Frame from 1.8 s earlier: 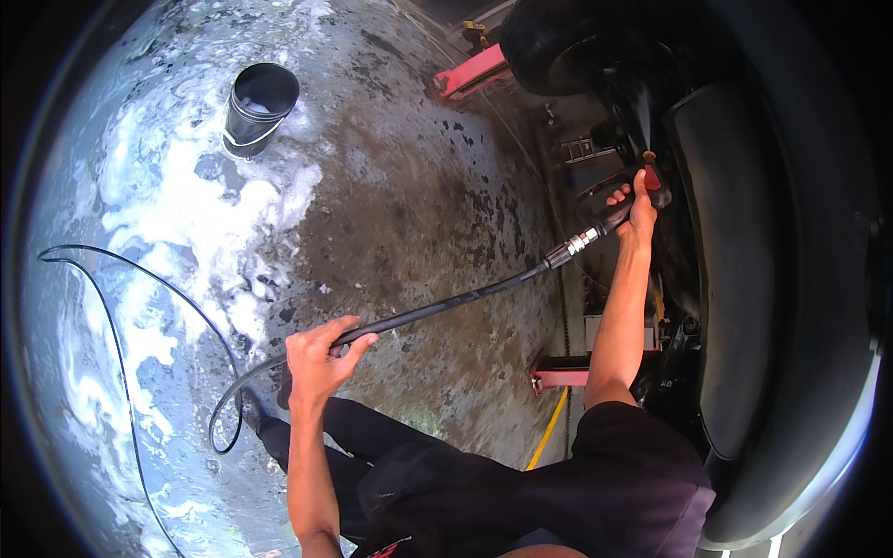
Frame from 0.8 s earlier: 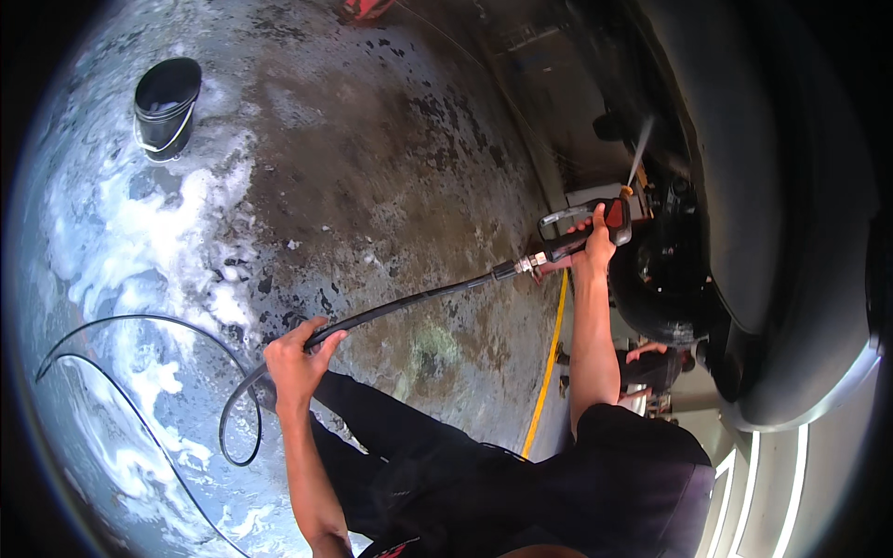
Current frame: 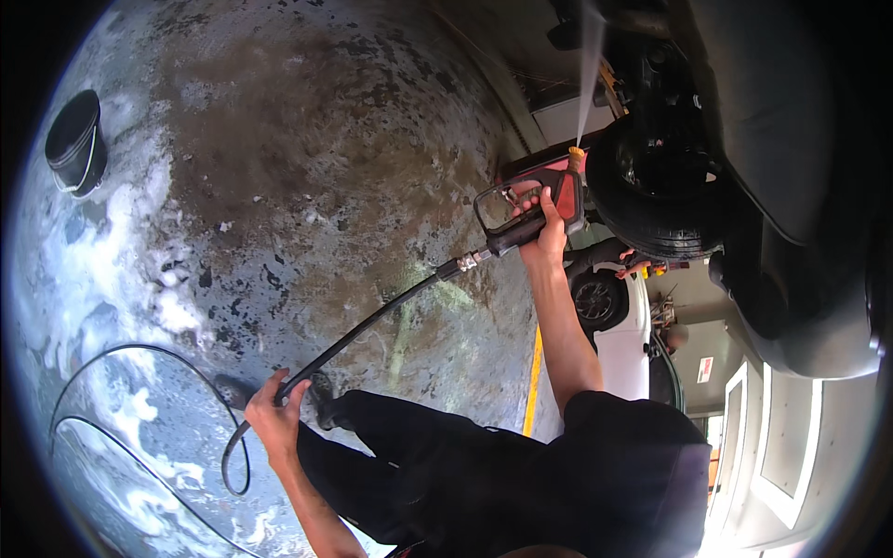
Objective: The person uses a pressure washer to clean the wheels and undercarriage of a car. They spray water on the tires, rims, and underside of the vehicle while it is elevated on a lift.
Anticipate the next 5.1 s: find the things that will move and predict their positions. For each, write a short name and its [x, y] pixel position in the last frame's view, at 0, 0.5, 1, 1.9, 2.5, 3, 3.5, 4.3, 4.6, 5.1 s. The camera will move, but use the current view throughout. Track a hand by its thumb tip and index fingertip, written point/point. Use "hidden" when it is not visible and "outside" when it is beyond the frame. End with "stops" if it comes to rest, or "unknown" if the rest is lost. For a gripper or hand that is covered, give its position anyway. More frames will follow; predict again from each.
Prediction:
black and red pressure washer gun: [550, 201] [569, 234] [569, 254] [569, 310] [625, 330] [640, 338] [659, 338] [724, 295] [754, 255] [759, 260]
long black pressure hose: [283, 392] [347, 405] [363, 425] [401, 477] [468, 492] [527, 502] [565, 468] [642, 366] [672, 337] [683, 329]
left hand: [306, 385]/[282, 374] [363, 389]/[346, 387] [384, 414]/[365, 411] [415, 468]/[402, 471] [473, 483]/[465, 488] [530, 493]/[524, 498] [570, 457]/[563, 462] [650, 362]/[645, 357] [679, 331]/[677, 326] [690, 324]/[689, 319]
right hand: [549, 190]/[540, 189] [576, 223]/[567, 232] [583, 245]/[567, 246] [585, 304]/[573, 307] [631, 325]/[620, 328] [647, 335]/[637, 335] [664, 340]/[657, 333] [719, 302]/[721, 291] [760, 259]/[764, 252] [766, 267]/[769, 263]

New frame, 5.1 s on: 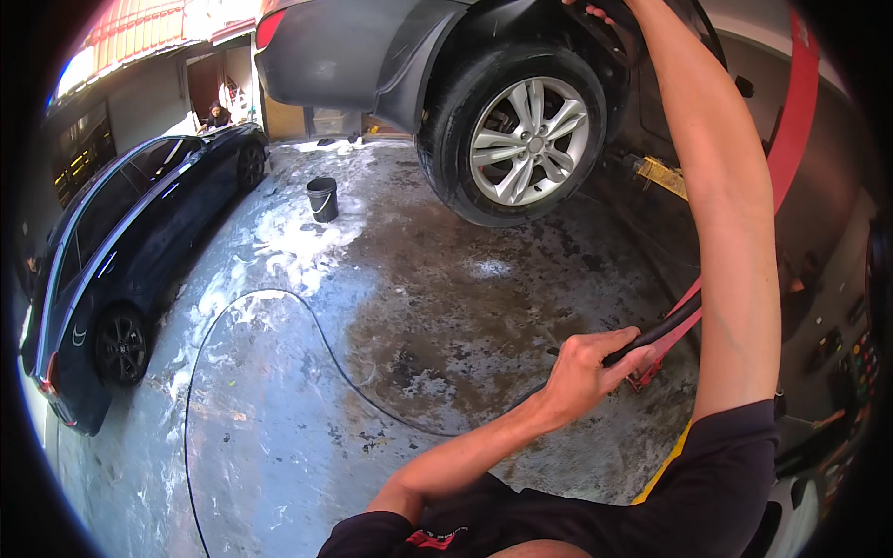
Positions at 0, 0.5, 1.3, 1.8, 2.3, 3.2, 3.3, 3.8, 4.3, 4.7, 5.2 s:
black and red pressure washer gun: [611, 22] [577, 17] [588, 39] [538, 46] [522, 55] [533, 77] [515, 79] [542, 67] [518, 50] [501, 50] [526, 31]
long black pressure hose: [600, 361] [551, 329] [587, 273] [584, 265] [571, 273] [559, 268] [560, 269] [569, 270] [558, 274] [542, 282] [543, 284]
left hand: [646, 355]/[635, 331] [599, 327]/[590, 305] [622, 267]/[610, 255] [615, 258]/[602, 250] [606, 267]/[592, 256] [590, 260]/[578, 253] [589, 260]/[577, 253] [600, 263]/[587, 255] [590, 265]/[576, 256] [576, 272]/[567, 263] [578, 275]/[569, 265]
right hand: [568, 3]/outside [542, 5]/outside [562, 23]/[571, 27] [531, 48]/[544, 53] [514, 58]/[527, 62] [510, 57]/[520, 61] [504, 74]/[515, 76] [519, 50]/[530, 55] [498, 42]/[509, 43] [485, 45]/[494, 45] [514, 26]/[525, 29]

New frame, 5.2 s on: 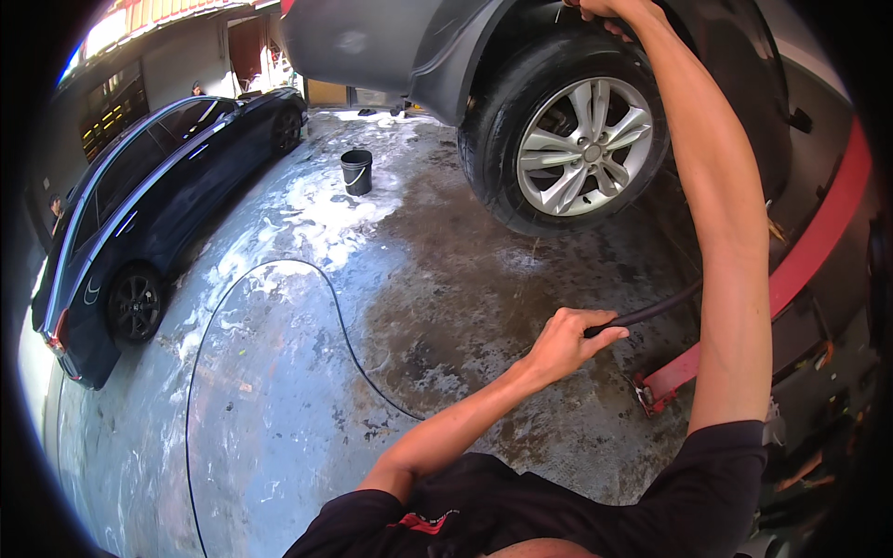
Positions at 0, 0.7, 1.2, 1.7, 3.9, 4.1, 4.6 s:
black and red pressure washer gun: [603, 21] [583, 35] [640, 65] [676, 81] [772, 153] [772, 167] [768, 221]
long black pressure hose: [582, 333] [488, 334] [463, 315] [467, 313] [701, 368] [704, 386] [661, 430]
left hand: [623, 333]/[615, 316] [515, 324]/[506, 327] [484, 301]/[478, 308] [491, 300]/[484, 300] [729, 372]/[721, 353] [732, 389]/[724, 374] [690, 432]/[678, 419]
right hand: [590, 12]/[602, 17] [568, 55]/[602, 46] [615, 67]/[651, 76] [653, 70]/[673, 93] [744, 114]/[738, 108] [755, 149]/[751, 148] [755, 205]/[754, 200]

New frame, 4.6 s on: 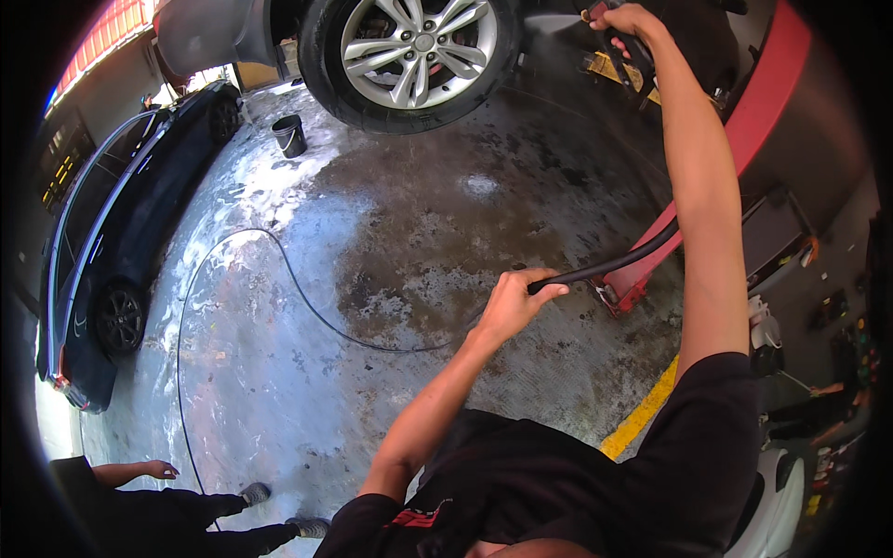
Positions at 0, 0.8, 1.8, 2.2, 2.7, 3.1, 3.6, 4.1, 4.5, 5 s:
black and red pressure washer gun: [622, 36] [601, 174] [538, 161] [539, 160] [531, 154] [487, 127] [474, 122] [500, 99] [520, 101] [537, 107]
long black pressure hose: [527, 289] [514, 316] [510, 247] [549, 259] [551, 235] [536, 225] [500, 232] [502, 238] [507, 237] [512, 236]
left hand: [567, 289]/[555, 277] [614, 249]/[585, 216] [545, 184]/[532, 175] [552, 187]/[538, 181] [542, 173]/[533, 169] [496, 155]/[487, 152] [477, 147]/[469, 147] [491, 125]/[485, 120] [508, 121]/[504, 114] [521, 127]/[518, 120]
right hand: [592, 22]/[595, 20] [591, 184]/[595, 180] [597, 276]/[599, 271] [599, 256]/[597, 252] [610, 258]/[607, 257] [564, 262]/[561, 256] [574, 251]/[573, 240] [591, 263]/[593, 254] [602, 264]/[604, 255] [596, 251]/[602, 236]

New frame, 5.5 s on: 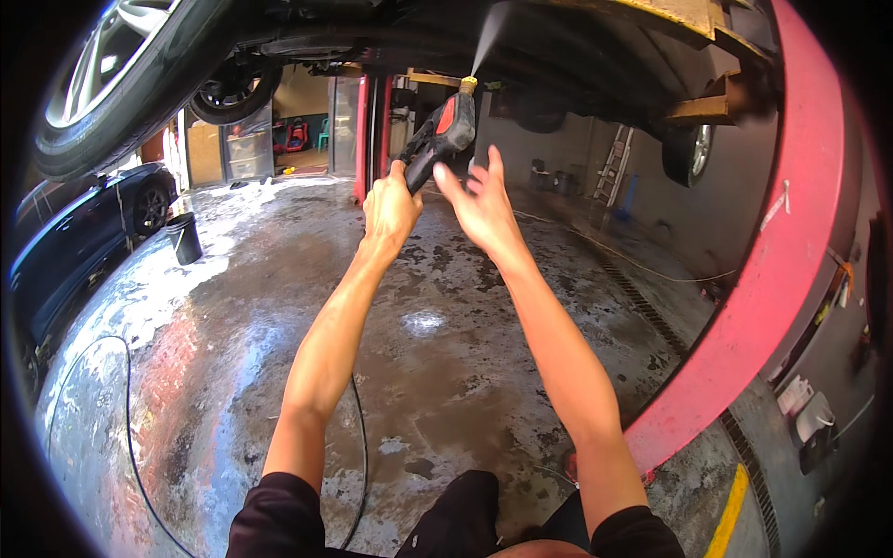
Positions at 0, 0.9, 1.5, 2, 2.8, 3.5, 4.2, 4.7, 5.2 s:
black and red pressure washer gun: [446, 133] [561, 139] [454, 86] [433, 38] [388, 25] [324, 66] [427, 90] [439, 162] [455, 186]
long black pressure hose: [364, 446] [459, 429] [445, 456] [421, 439] [420, 433] [392, 434] [405, 436] [383, 437] [387, 442]
left hand: [414, 190]/[402, 170] [468, 424]/[451, 414] [455, 453]/[452, 458] [428, 433]/[427, 432] [429, 425]/[427, 422] [402, 427]/[392, 422] [411, 427]/[401, 423] [393, 429]/[378, 426] [398, 435]/[382, 430]
right hand: [436, 172]/[498, 151] [541, 150]/[560, 138] [450, 107]/[461, 76] [413, 56]/[430, 58] [380, 39]/[384, 41] [321, 79]/[328, 56] [416, 109]/[435, 85] [435, 181]/[447, 152] [453, 205]/[474, 187]

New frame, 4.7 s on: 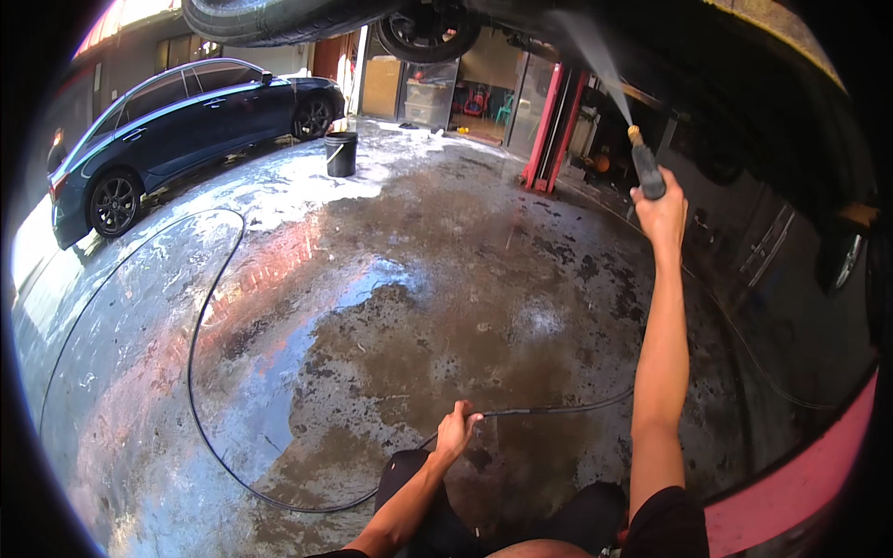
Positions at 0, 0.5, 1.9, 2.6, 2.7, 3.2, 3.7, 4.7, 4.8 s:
black and red pressure washer gun: [646, 170] [656, 201] [742, 330] [745, 345] [742, 344] [748, 317] [793, 191] [842, 265] [844, 263]
long black pressure hose: [466, 417] [467, 424] [472, 422] [481, 426] [481, 427] [485, 426] [557, 407] [578, 437] [576, 435]
left hand: [481, 415]/[467, 405] [482, 422]/[469, 411] [481, 424]/[470, 413] [489, 429]/[479, 418] [489, 430]/[479, 418] [492, 429]/[484, 420] [572, 414]/[567, 405] [596, 445]/[594, 436] [592, 447]/[589, 438]
right hand: [638, 188]/[655, 164] [649, 220]/[673, 210] [727, 326]/[739, 344] [727, 346]/[741, 360] [724, 343]/[738, 359] [730, 314]/[747, 331] [781, 201]/[805, 195] [829, 248]/[838, 256] [834, 256]/[846, 262]

